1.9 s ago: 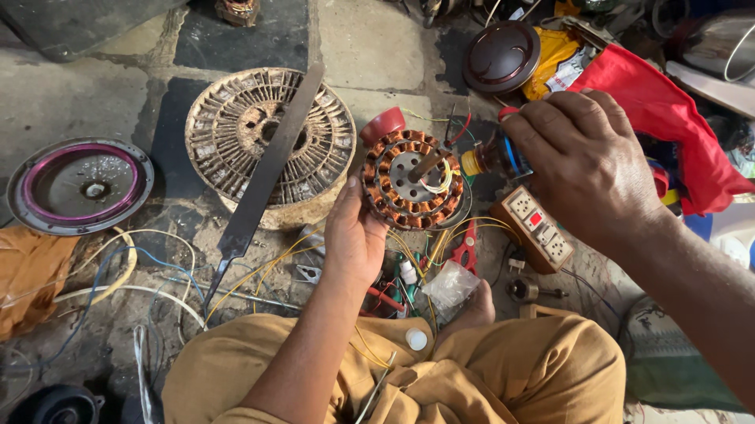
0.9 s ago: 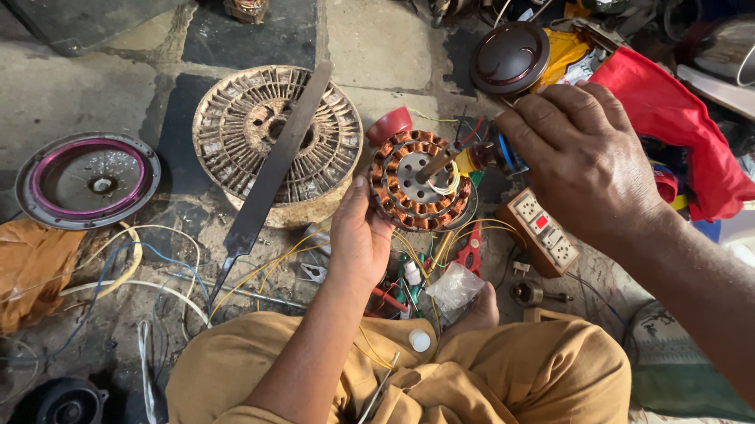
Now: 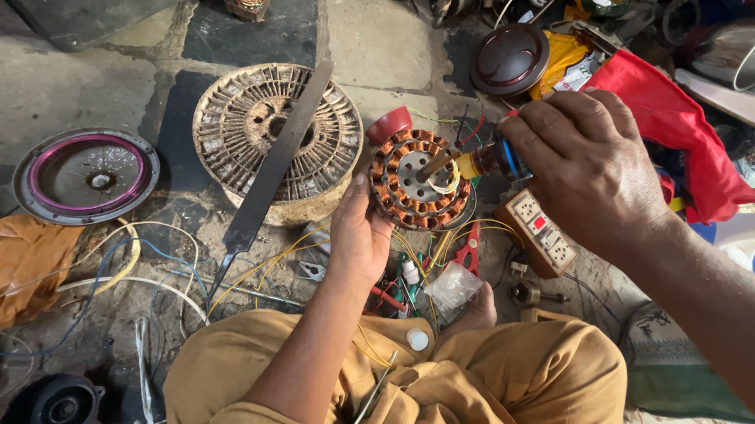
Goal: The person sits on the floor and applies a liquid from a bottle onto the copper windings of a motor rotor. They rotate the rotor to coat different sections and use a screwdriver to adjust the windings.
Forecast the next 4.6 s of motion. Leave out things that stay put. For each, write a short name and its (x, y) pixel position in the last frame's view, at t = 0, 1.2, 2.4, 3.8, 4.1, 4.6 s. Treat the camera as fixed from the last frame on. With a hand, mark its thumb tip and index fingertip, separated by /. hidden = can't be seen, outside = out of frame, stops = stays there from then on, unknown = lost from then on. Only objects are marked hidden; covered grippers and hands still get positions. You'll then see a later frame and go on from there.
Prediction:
small bottle with yellow neck and blue label: (503, 159) (504, 154) (501, 147) (504, 148) (496, 140) (491, 141)
right hand: (533, 167)/(507, 121) (533, 172)/(516, 115) (532, 150)/(505, 109) (537, 152)/(509, 114) (517, 150)/(495, 104) (511, 153)/(491, 102)

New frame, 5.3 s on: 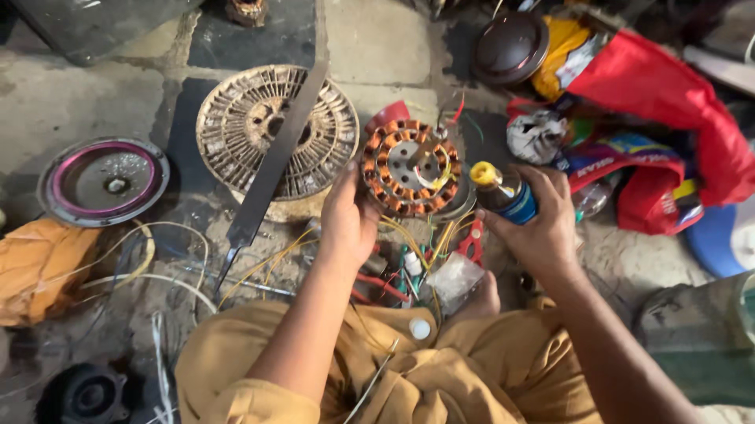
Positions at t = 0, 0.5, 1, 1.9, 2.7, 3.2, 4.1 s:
copper-wound motor rotor with shaft: (410, 168) (415, 170) (425, 167) (399, 191) (429, 200) (426, 203) (433, 224)
small bottle with yellow neck and blue label: (510, 198) (494, 216) (512, 229) (511, 241) stops
left hand: (355, 180)/(357, 154) (371, 168)/(362, 148) (421, 142)/(404, 144) (344, 168)/(381, 152) (352, 163)/(360, 162) (349, 162)/(347, 156) (335, 192)/(352, 133)
right hand: (482, 217)/(518, 169) (471, 222)/(504, 200) (487, 213)/(517, 207) (418, 230)/(445, 183) (447, 221)/(445, 192) (447, 225)/(441, 195) (453, 233)/(441, 206)

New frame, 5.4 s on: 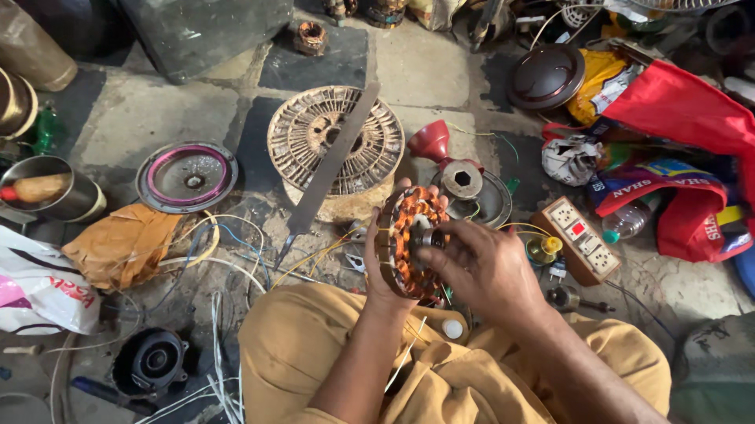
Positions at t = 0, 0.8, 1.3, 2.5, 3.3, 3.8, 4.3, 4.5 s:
copper-wound motor rotor with shaft: (413, 241) (414, 242) (398, 250) (387, 235) (391, 228) stops
green-handled screwdriver: hidden hidden hidden (514, 249) (490, 174) (471, 186) (472, 198) (472, 198)
left hand: (375, 209)/(407, 182) (381, 209)/(419, 189) (376, 213)/(424, 195) (388, 192)/(418, 194) (390, 194)/(427, 188) (388, 196)/(426, 191) (381, 194)/(416, 186) (378, 193)/(416, 187)
right hand: (431, 258)/(443, 228) (423, 263)/(437, 231) (451, 250)/(463, 223) (517, 256)/(512, 236) (531, 155)/(519, 156) (514, 179)/(511, 175) (516, 188)/(516, 191) (516, 189)/(517, 192)

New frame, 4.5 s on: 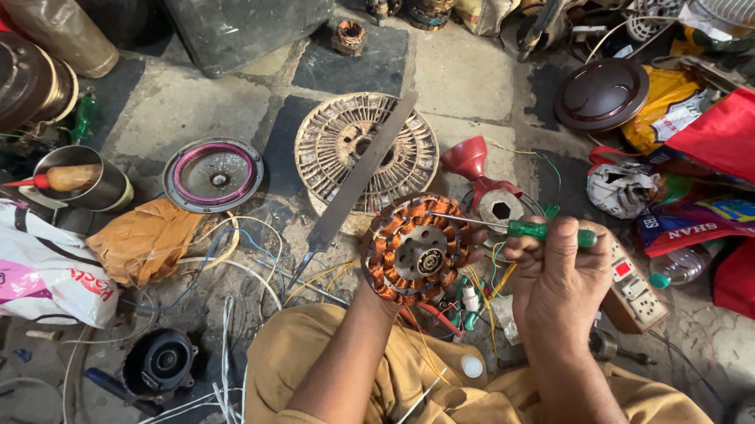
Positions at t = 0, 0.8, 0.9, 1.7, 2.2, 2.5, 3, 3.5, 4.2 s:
copper-wound motor rotor with shaft: (416, 250) (416, 248) (417, 250) (422, 255) (417, 251) (414, 260) (412, 261) (399, 264) (389, 262)
green-handled screwdriver: (517, 228) (512, 220) (513, 215) (503, 184) (498, 213) (523, 225) (496, 214) (518, 272) (497, 237)
left hand: (410, 210)/(453, 207) (409, 206)/(450, 203) (409, 206)/(454, 206) (417, 210)/(465, 217) (411, 210)/(453, 211) (404, 215)/(454, 213) (401, 218)/(451, 217) (394, 209)/(437, 221) (386, 218)/(423, 221)
right hand: (572, 226)/(571, 227) (561, 215)/(573, 213) (567, 198)/(570, 198) (529, 150)/(539, 139) (508, 211)/(525, 196) (561, 221)/(566, 209) (526, 191)/(529, 188) (549, 253)/(539, 264) (524, 239)/(521, 225)

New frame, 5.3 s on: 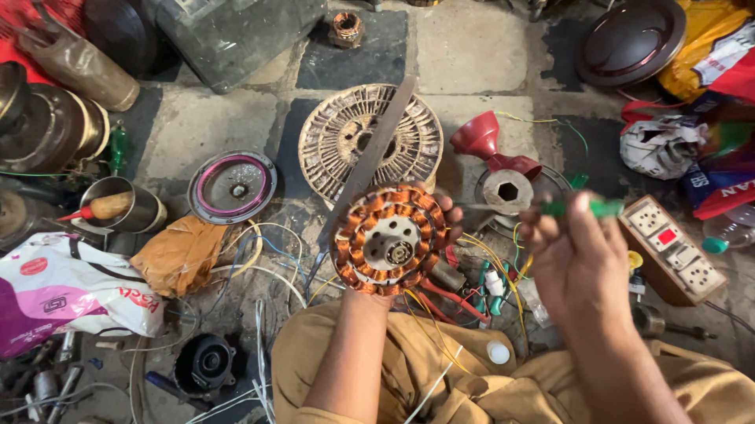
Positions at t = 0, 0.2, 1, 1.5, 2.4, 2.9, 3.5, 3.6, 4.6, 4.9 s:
copper-wound motor rotor with shaft: (389, 238) (379, 232) (371, 228) (370, 227) (373, 226) (384, 223) (400, 214) (410, 215) (429, 220) (428, 227)
green-handled screwdriver: (547, 208) (524, 250) (472, 250) (469, 252) (469, 296) (516, 313) (449, 326) (445, 310) stops
left hand: (375, 201)/(418, 187) (365, 196)/(406, 178) (364, 195)/(397, 178) (360, 195)/(395, 176) (359, 192)/(393, 173) (376, 189)/(409, 172) (366, 193)/(395, 188) (369, 197)/(398, 189) (388, 198)/(416, 180) (396, 192)/(424, 181)
right hand: (582, 200)/(571, 200) (552, 241)/(541, 243) (468, 260)/(479, 243) (471, 262)/(475, 245) (465, 310)/(477, 287) (511, 313)/(517, 304) (460, 334)/(463, 297) (459, 301)/(469, 264) (430, 268)/(450, 216) (542, 269)/(567, 239)

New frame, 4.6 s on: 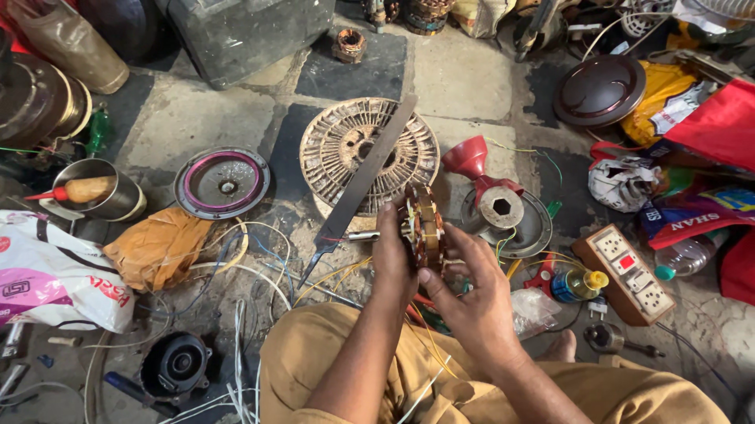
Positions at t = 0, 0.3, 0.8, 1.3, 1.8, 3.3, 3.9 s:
copper-wound motor rotor with shaft: (425, 230) (421, 237) (416, 248) (442, 252) (446, 251) stops
small bottle with yellow neck and blue label: (576, 285) (576, 285) (589, 290) (639, 227) (537, 172) (507, 180) (508, 174)
left hand: (385, 206)/(411, 192) (393, 201)/(419, 194) (397, 217)/(429, 211) (422, 215)/(451, 213) (426, 216)/(451, 212) stops
right hand: (426, 275)/(447, 226) (523, 284)/(546, 257) (549, 279)/(589, 276) (607, 228)/(636, 210) (567, 194)/(551, 130) (547, 173)/(513, 139) (551, 165)/(515, 134)

